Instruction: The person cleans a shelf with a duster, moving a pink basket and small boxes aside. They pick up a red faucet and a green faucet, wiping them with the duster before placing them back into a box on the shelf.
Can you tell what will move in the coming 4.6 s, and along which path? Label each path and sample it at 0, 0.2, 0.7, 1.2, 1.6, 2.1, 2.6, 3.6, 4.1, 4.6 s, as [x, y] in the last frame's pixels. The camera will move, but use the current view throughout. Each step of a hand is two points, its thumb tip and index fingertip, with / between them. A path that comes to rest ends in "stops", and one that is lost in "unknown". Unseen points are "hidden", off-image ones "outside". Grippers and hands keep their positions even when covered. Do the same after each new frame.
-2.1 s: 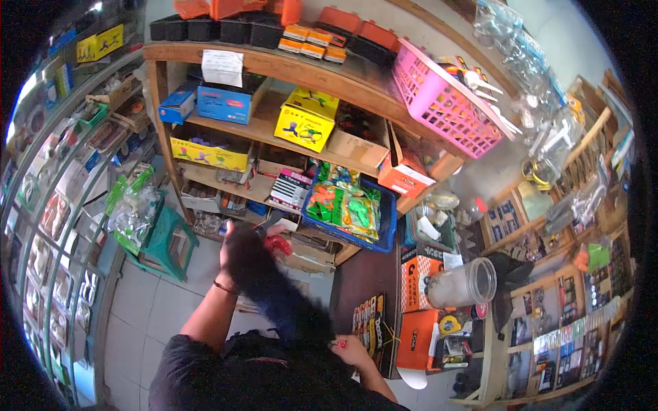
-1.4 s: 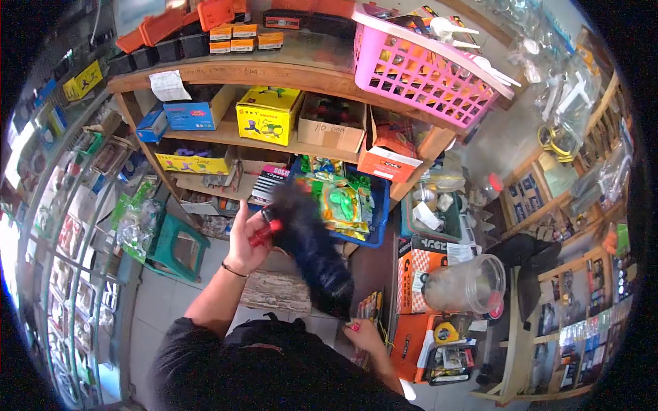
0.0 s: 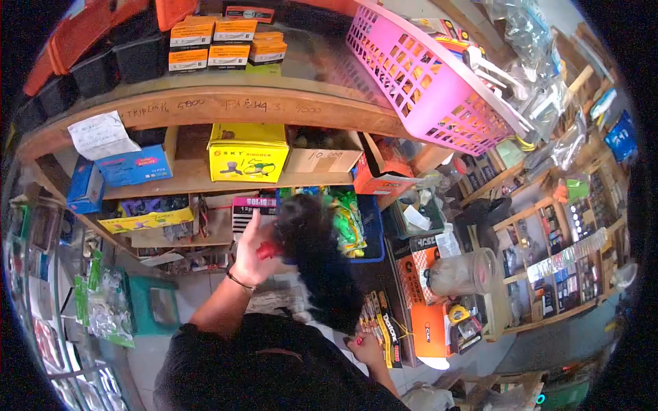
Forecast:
black and blue feather duster: [321, 267] [329, 270] [324, 278] [283, 294] [327, 277] [274, 300] [330, 276] [322, 308] [294, 318] [334, 337]
red faucet with black handle: [269, 250] [278, 240] [280, 241] [281, 242] [257, 247] [267, 243] [265, 250] [283, 273] [324, 283] hidden
left hand: [256, 209]/[291, 207] [266, 199]/[299, 202] [261, 192]/[298, 203] [243, 211]/[281, 212] [227, 215]/[271, 219] [233, 214]/[274, 223] [238, 217]/[281, 218] [279, 226]/[316, 230] [281, 246]/[325, 250] [293, 286]/[343, 272]
right hand: [346, 344]/[349, 343] [344, 345]/[349, 349] [345, 349]/[350, 354] [340, 353]/[347, 357] [338, 353]/[341, 355] [330, 354]/[336, 354] [342, 353]/[346, 355] [340, 370]/[336, 368] [332, 372]/[329, 367] [361, 387]/[359, 387]

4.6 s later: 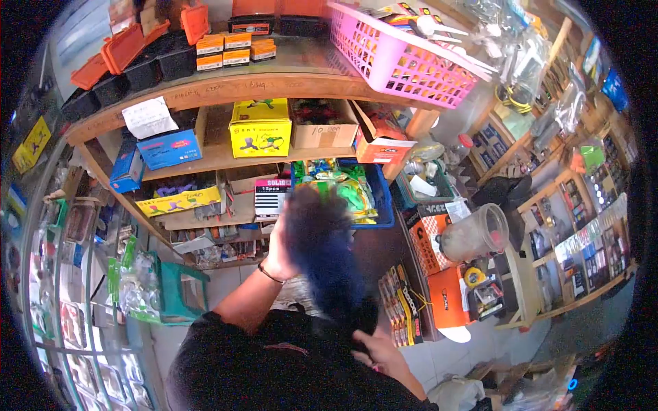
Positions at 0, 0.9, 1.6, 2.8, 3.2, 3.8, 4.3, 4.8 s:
black and blue feather duster: [329, 265] [317, 317] [353, 278] [338, 287] [347, 280] [384, 279] [350, 285] [333, 291]
red faucet with black handle: hidden hidden [299, 267] [296, 262] [309, 257] [339, 255] [350, 256] [361, 257]
left hand: [284, 199]/[327, 194] [283, 251]/[321, 251] [271, 236]/[312, 237] [306, 239]/[319, 232] [315, 224]/[340, 219] [321, 218]/[359, 224] [315, 218]/[359, 222] [317, 224]/[357, 231]
right hand: [357, 322]/[356, 324] [358, 365]/[353, 359] [370, 336]/[364, 344] [368, 339]/[366, 340] [374, 335]/[371, 338] [386, 340]/[381, 339] [377, 341]/[373, 336] [368, 343]/[369, 338]

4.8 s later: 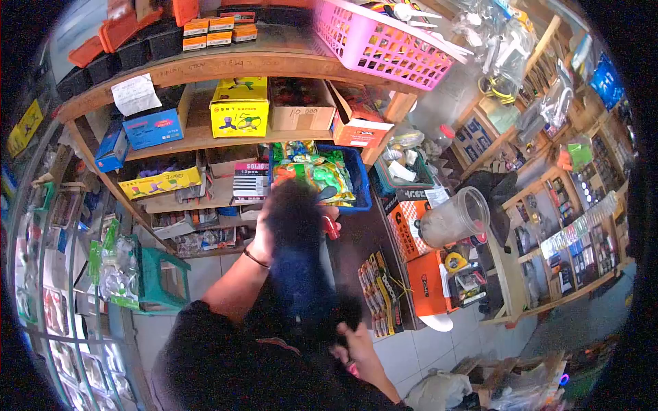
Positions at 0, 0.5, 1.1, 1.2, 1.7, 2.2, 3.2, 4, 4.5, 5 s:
black and blue feather duster: [303, 265] [280, 268] [296, 266] [340, 254] [319, 260] [297, 270] [314, 273] [295, 276] [303, 274] [299, 280]
red faucet with black handle: [327, 223] [305, 216] [318, 221] [291, 223] [275, 230] [321, 230] [270, 234] [316, 231] [327, 233] [323, 231]
left hand: [282, 187]/[323, 196] [264, 181]/[305, 180] [285, 193]/[318, 200] [262, 187]/[307, 192] [262, 184]/[304, 186] [304, 214]/[296, 202] [252, 189]/[301, 197] [282, 201]/[324, 206] [293, 201]/[326, 207] [280, 197]/[329, 210]
right hand: [340, 322]/[341, 317] [331, 322]/[331, 321] [341, 317]/[340, 319] [346, 314]/[343, 317] [347, 315]/[347, 315] [340, 321]/[340, 320] [344, 329]/[338, 322] [330, 330]/[333, 333] [346, 324]/[346, 317] [340, 329]/[342, 322]

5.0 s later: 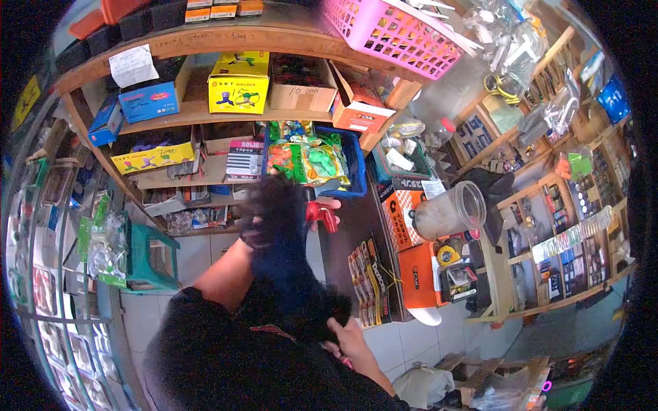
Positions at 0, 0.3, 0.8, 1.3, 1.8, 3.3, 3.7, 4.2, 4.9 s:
black and blue feather duster: [288, 262] [298, 255] [284, 261] [305, 252] [330, 245] [281, 261] [363, 238] [348, 239] [354, 237]
red faucet with black handle: [317, 212] [324, 212] [310, 205] [324, 216] [289, 211] [309, 209] [297, 209] [299, 205] [301, 204]
left hand: [273, 174]/[324, 191] [285, 173]/[325, 183] [265, 163]/[321, 178] [263, 164]/[315, 176] [265, 168]/[313, 178] [262, 164]/[312, 167] [261, 163]/[314, 179] [270, 164]/[317, 180] [273, 161]/[319, 172]
right hand: [328, 316]/[331, 309] [332, 309]/[336, 308] [327, 314]/[328, 308] [327, 313]/[329, 305] [338, 302]/[341, 300] [318, 322]/[321, 312] [354, 301]/[359, 295] [348, 300]/[347, 295] [346, 304]/[344, 294]

